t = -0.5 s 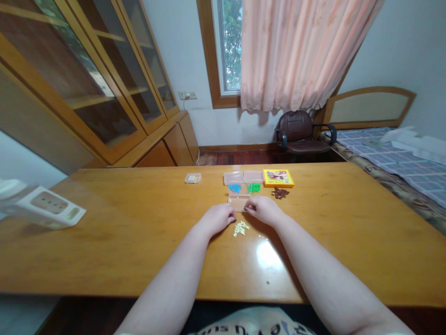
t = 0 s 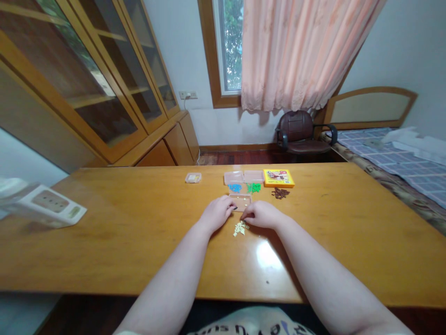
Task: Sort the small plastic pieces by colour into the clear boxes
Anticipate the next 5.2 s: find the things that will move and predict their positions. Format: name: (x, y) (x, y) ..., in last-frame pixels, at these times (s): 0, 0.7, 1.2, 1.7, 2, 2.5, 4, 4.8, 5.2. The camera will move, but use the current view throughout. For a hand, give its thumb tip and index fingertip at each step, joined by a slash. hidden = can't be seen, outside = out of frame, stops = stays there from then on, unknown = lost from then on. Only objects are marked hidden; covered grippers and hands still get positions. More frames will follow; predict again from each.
left hand: (234, 208)/(235, 209) (235, 223)/(238, 224) (233, 227)/(237, 225) (234, 226)/(236, 228) (234, 222)/(234, 224) (234, 213)/(236, 213) (233, 226)/(235, 222) (231, 227)/(233, 229) (232, 206)/(234, 203)
right hand: (247, 220)/(241, 220) (249, 218)/(242, 218) (248, 216)/(247, 218) (250, 215)/(248, 217) (250, 215)/(248, 217) (249, 216)/(247, 216) (252, 221)/(249, 222) (251, 216)/(249, 216) (250, 214)/(250, 216)

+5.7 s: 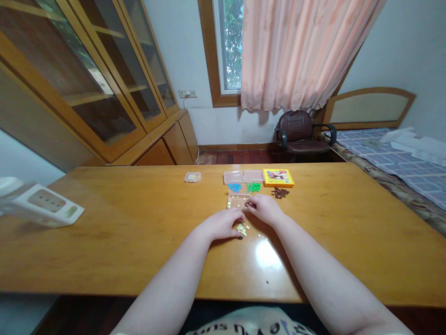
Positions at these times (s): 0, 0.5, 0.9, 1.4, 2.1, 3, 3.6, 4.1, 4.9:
left hand: (241, 236)/(243, 224) (234, 224)/(235, 224) (233, 224)/(234, 224) (232, 223)/(233, 224) (231, 223)/(232, 220) (234, 219)/(236, 219) (235, 212)/(235, 214) (235, 223)/(237, 222) (233, 208)/(235, 207)
right hand: (249, 206)/(247, 208) (251, 227)/(248, 227) (248, 213)/(248, 215) (247, 223)/(241, 224) (248, 217)/(246, 220) (250, 218)/(245, 219) (247, 219)/(243, 221) (247, 204)/(245, 204) (246, 222)/(242, 224)

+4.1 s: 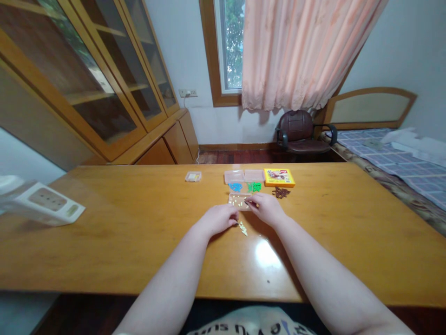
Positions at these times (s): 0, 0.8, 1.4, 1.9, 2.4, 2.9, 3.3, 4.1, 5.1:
left hand: (236, 222)/(238, 221) (234, 207)/(235, 207) (238, 227)/(241, 226) (238, 225)/(237, 227) (240, 228)/(240, 225) (238, 224)/(238, 225) (237, 217)/(237, 219) (235, 225)/(235, 227) (240, 225)/(240, 223)
right hand: (248, 204)/(245, 203) (247, 221)/(242, 223) (248, 219)/(244, 222) (247, 216)/(243, 217) (245, 224)/(242, 226) (246, 216)/(244, 219) (247, 215)/(245, 216) (243, 224)/(240, 226) (247, 232)/(247, 227)

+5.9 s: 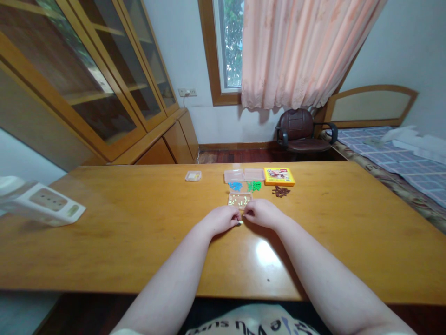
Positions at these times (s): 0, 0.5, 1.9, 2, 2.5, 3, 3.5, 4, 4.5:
left hand: (238, 222)/(239, 222) (236, 219)/(238, 220) (238, 219)/(239, 219) (238, 219)/(238, 219) (236, 207)/(239, 206) (239, 217)/(241, 216) (245, 217)/(246, 216) (239, 210)/(240, 210) (241, 218)/(242, 217)

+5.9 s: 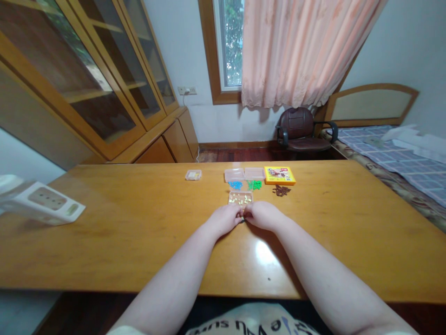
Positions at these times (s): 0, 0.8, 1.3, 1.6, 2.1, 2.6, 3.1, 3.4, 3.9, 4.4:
clear hinged plastic box: (240, 199) (240, 199) (240, 199) (240, 199) (240, 199) (240, 200) (240, 204) (239, 204) (232, 203) (210, 179)
pale yellow plastic pieces: (240, 200) (240, 200) (240, 200) (240, 200) (240, 200) (238, 201) (240, 207) (232, 200) (221, 189) (212, 180)
left hand: (241, 219)/(241, 219) (241, 221)/(241, 220) (242, 222)/(242, 221) (244, 223)/(244, 220) (242, 210)/(242, 210) (238, 210)/(225, 179) (239, 215)/(235, 187) (244, 227)/(241, 203) (241, 225)/(231, 202) (224, 187)/(211, 176)
right hand: (247, 217)/(246, 218) (249, 216)/(249, 223) (247, 219)/(250, 225) (246, 221)/(250, 225) (244, 208)/(246, 210) (249, 198)/(254, 178) (247, 200)/(242, 197) (243, 209)/(240, 212) (242, 212)/(234, 209) (246, 199)/(241, 198)

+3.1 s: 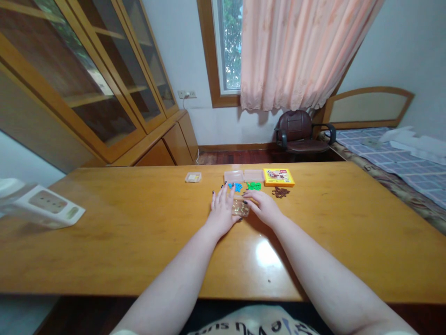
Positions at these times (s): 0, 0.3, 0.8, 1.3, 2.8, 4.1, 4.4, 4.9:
clear hinged plastic box: (239, 207) (238, 206) (232, 205) (210, 181) (211, 176) stops
clear hinged plastic box: (233, 177) (233, 177) (233, 177) (233, 177) (240, 210) (237, 200) stops
pile of blue plastic pieces: (236, 187) (236, 187) (236, 187) (236, 187) (245, 226) (240, 223) stops
pale yellow plastic pieces: (239, 209) (232, 202) (221, 191) (211, 182) (210, 177) stops
left hand: (239, 217)/(234, 189) (243, 229)/(241, 205) (241, 227)/(231, 204) (223, 190)/(210, 179) (249, 230)/(241, 206) (241, 201)/(234, 189) (240, 198)/(234, 188) (240, 197)/(232, 188)
right hand: (246, 202)/(241, 199) (243, 211)/(240, 215) (241, 214)/(234, 211) (245, 202)/(241, 200) (244, 221)/(236, 200) (243, 205)/(237, 198) (246, 205)/(238, 196) (246, 202)/(239, 196)

